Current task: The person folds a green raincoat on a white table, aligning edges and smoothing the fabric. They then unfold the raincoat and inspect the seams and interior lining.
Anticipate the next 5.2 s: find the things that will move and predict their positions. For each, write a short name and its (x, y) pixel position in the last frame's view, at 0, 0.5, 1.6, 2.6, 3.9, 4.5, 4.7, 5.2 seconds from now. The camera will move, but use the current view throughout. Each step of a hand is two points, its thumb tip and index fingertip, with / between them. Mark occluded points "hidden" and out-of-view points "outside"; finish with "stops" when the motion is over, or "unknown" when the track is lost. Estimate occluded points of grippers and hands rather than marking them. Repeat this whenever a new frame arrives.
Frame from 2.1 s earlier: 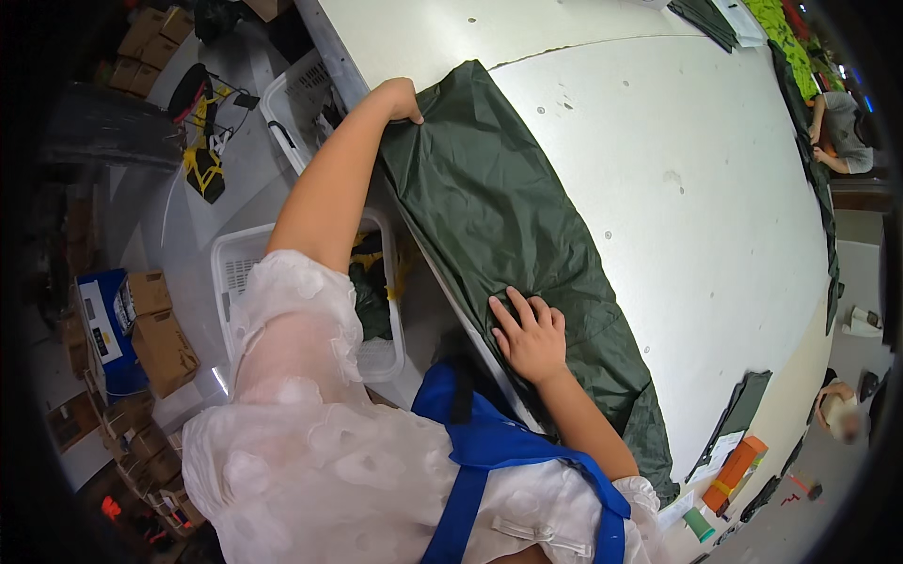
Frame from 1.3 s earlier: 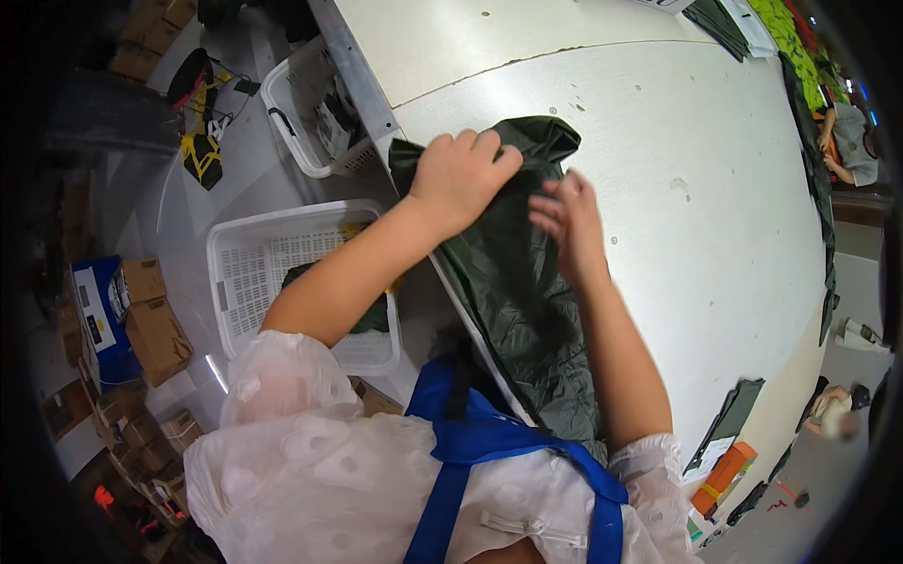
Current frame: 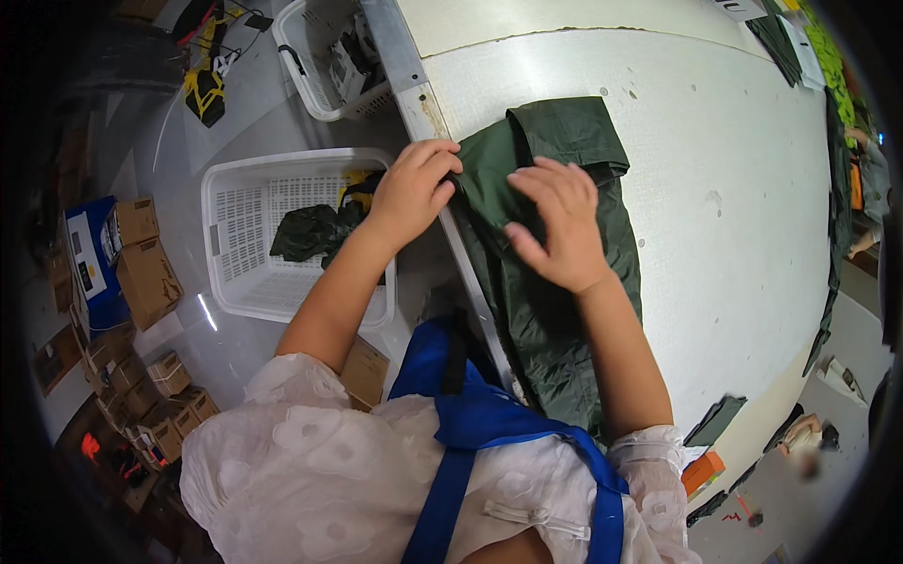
green raincoat: (557, 289) (544, 282) (544, 310) (594, 275) (579, 212) (584, 204) (602, 228) (610, 272)
left hand: (447, 185)/(454, 169) (452, 181)/(456, 167) (474, 236)/(481, 224) (496, 107)/(517, 101) (456, 59)/(453, 52) (483, 63)/(476, 50) (513, 92)/(540, 64) (531, 188)/(549, 126)
right hand: (525, 224)/(516, 184) (541, 156)/(558, 182) (579, 150)/(575, 156) (575, 271)/(568, 259) (633, 210)/(652, 187) (482, 204)/(492, 164) (545, 168)/(547, 148) (579, 188)/(579, 183)

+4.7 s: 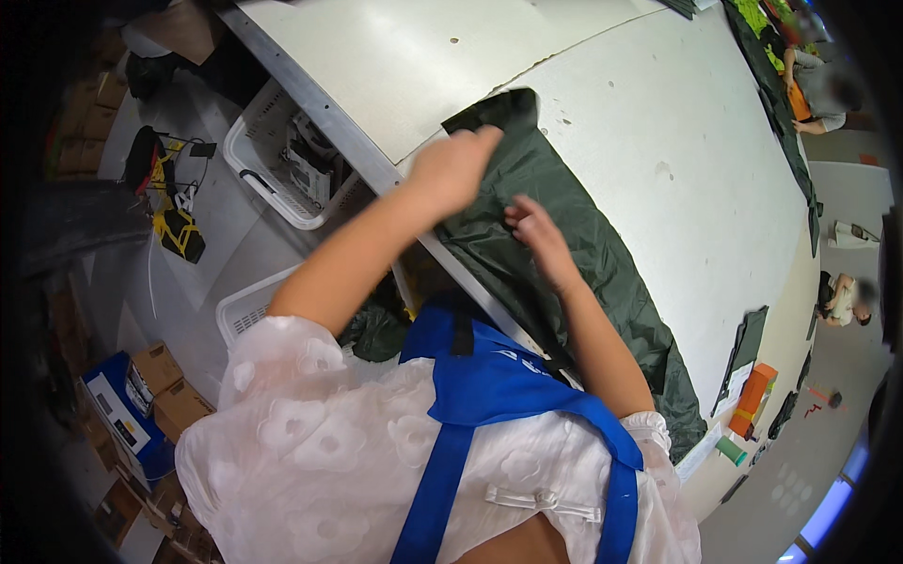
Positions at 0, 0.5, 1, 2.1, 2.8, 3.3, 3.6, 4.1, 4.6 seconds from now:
green raincoat: (581, 247) (601, 274) (604, 278) (608, 293) (628, 312) (698, 373) (662, 391) (659, 392) (641, 377)
left hand: (475, 170)/(485, 136) (521, 244)/(517, 195) (524, 266)/(534, 225) (500, 228)/(504, 189) (574, 370)/(582, 358) (625, 363)/(637, 339) (631, 359)/(641, 334) (637, 357)/(648, 332) (599, 410)/(604, 394)
right hand: (522, 221)/(516, 199) (551, 216)/(550, 212) (557, 206)/(550, 212) (546, 222)/(569, 213) (544, 201)/(542, 212) (777, 415)/(767, 402) (692, 436)/(686, 426) (680, 435)/(674, 431) (683, 433)/(675, 437)

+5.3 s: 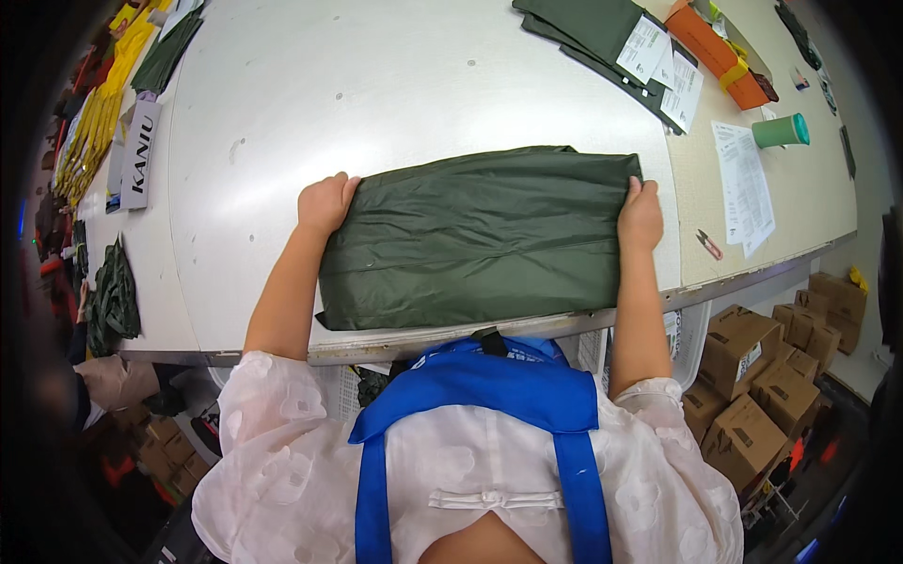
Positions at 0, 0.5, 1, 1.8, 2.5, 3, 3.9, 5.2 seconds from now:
green raincoat: (480, 237) (480, 232) (476, 230) (480, 221) (470, 216) (572, 198) (534, 195) (490, 210)
left hand: (357, 177)/(340, 190) (358, 183)/(345, 168) (390, 249)/(374, 211) (415, 173)/(407, 155) (379, 235)/(366, 185) (511, 228)/(477, 207) (426, 236)/(500, 231) (448, 271)/(470, 266)
right hand: (634, 179)/(642, 195) (634, 165)/(642, 175) (586, 192)/(602, 160) (592, 158)/(606, 133) (500, 197)/(488, 179) (529, 203)/(523, 189) (598, 228)/(572, 220) (601, 174)/(559, 199)

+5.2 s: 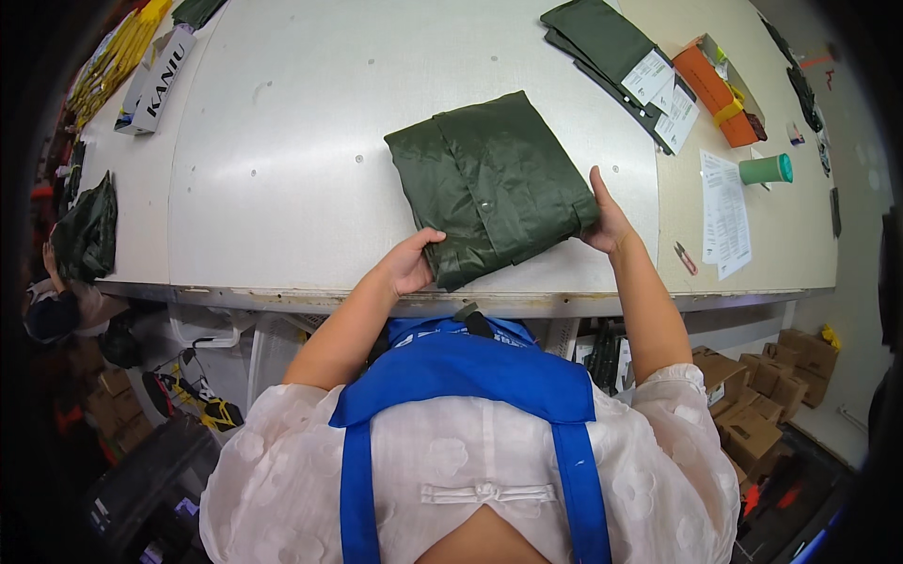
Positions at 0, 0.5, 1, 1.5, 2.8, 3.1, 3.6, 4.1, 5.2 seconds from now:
green raincoat: (490, 183) (485, 204) (440, 205) (464, 204) (607, 258) (603, 253) (582, 213) (555, 208) (477, 280)
green pouch with white label: (611, 45) (611, 45) (611, 45) (611, 45) (611, 43) (609, 56) (440, 194) (405, 216) (374, 195)
left hand: (440, 231)/(461, 235) (472, 259)/(471, 250) (475, 233)/(482, 231) (448, 259)/(457, 255) (610, 90)/(601, 75) (571, 72)/(585, 68) (398, 250)/(390, 218) (389, 273)/(353, 244) (381, 255)/(396, 209)
right hand: (595, 166)/(553, 187) (549, 199)/(543, 200) (468, 284)/(484, 206) (512, 256)/(514, 202) (610, 311)/(617, 290) (609, 305)/(613, 285) (588, 261)/(589, 242) (576, 236)/(568, 225) (548, 299)/(529, 266)

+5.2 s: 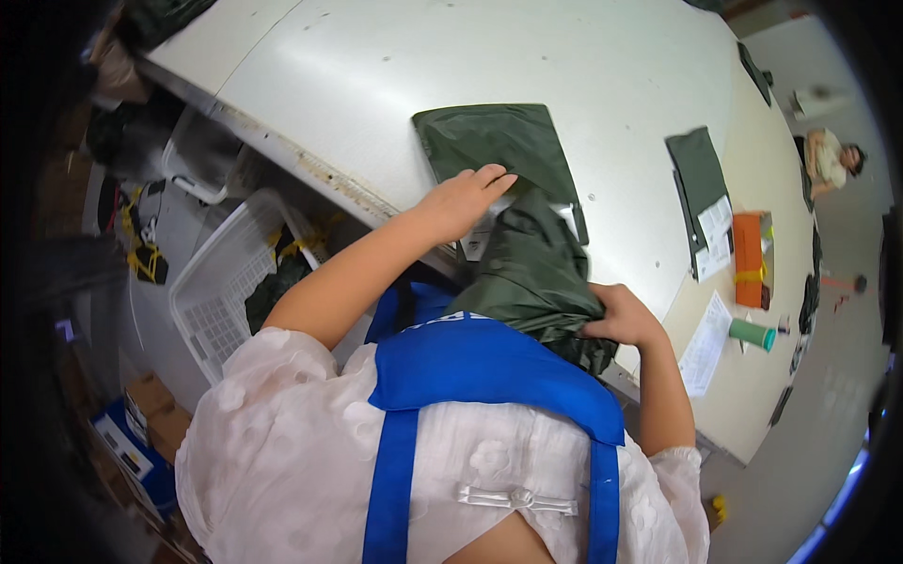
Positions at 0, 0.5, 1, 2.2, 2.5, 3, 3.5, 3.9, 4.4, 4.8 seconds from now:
green raincoat: (533, 279) (557, 263) (534, 274) (517, 270) (551, 253) (554, 255) (558, 276) (563, 256) (558, 261) (538, 270)
green pouch with white label: (501, 155) (532, 154) (528, 149) (523, 148) (541, 145) (524, 143) (585, 178) (597, 157) (581, 187) (566, 191)
left hand: (468, 205)/(512, 179) (488, 231)/(520, 217) (524, 242)/(532, 209) (470, 195)/(511, 181) (493, 212)/(522, 199) (556, 208)/(565, 191) (534, 241)/(559, 219) (516, 225)/(528, 190) (502, 258)/(525, 239) (531, 258)/(534, 218)
right hand: (586, 326)/(580, 293) (576, 297)/(578, 281) (579, 344)/(580, 302) (561, 311)/(555, 290) (571, 288)/(572, 275) (553, 279)/(568, 261) (580, 262)/(585, 254) (595, 235)/(591, 233) (592, 237)/(586, 228) (572, 245)/(574, 243)

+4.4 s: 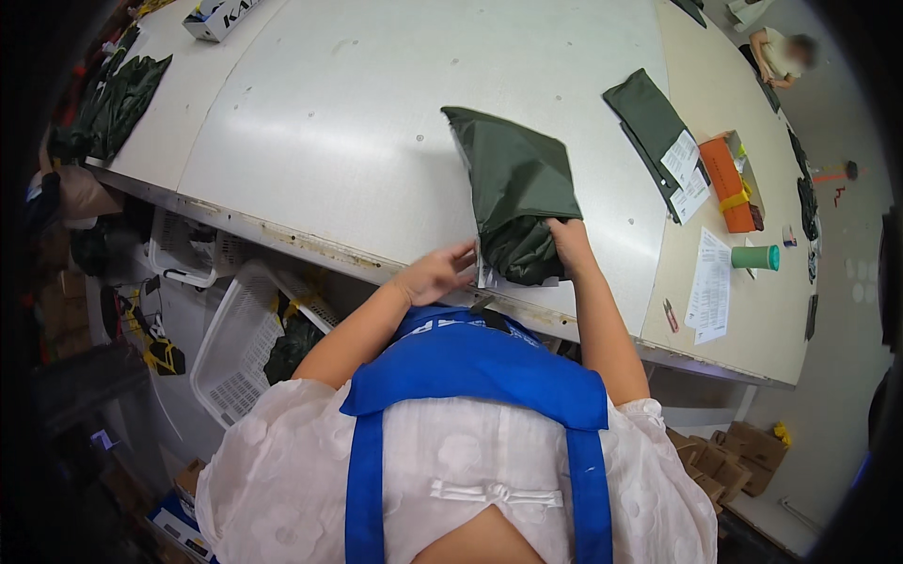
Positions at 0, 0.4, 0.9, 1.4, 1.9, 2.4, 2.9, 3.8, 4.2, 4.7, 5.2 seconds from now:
green raincoat: (522, 250) (504, 264) (499, 270) (494, 279) (493, 282) (502, 298) (493, 276) (493, 279) (494, 252) (507, 238) (528, 243)
green pouch with white label: (518, 172) (505, 181) (500, 190) (499, 197) (497, 195) (499, 196) (496, 193) (472, 200) (502, 177) (541, 289) (553, 284)
left hand: (463, 265)/(483, 240) (489, 257)/(486, 217) (471, 266)/(473, 222) (463, 277)/(463, 233) (470, 252)/(467, 208) (541, 267)/(542, 264) (476, 246)/(461, 215) (451, 280)/(439, 228) (442, 218)/(445, 206) (502, 209)/(493, 217) (520, 220)/(517, 223)
right hand: (546, 216)/(540, 209) (530, 230)/(533, 227) (514, 220)/(512, 198) (500, 226)/(504, 199) (495, 222)/(500, 197) (501, 216)/(504, 188) (483, 195)/(489, 168) (531, 241)/(549, 228) (553, 250)/(555, 244) (537, 195)/(556, 179) (554, 217)/(561, 184)

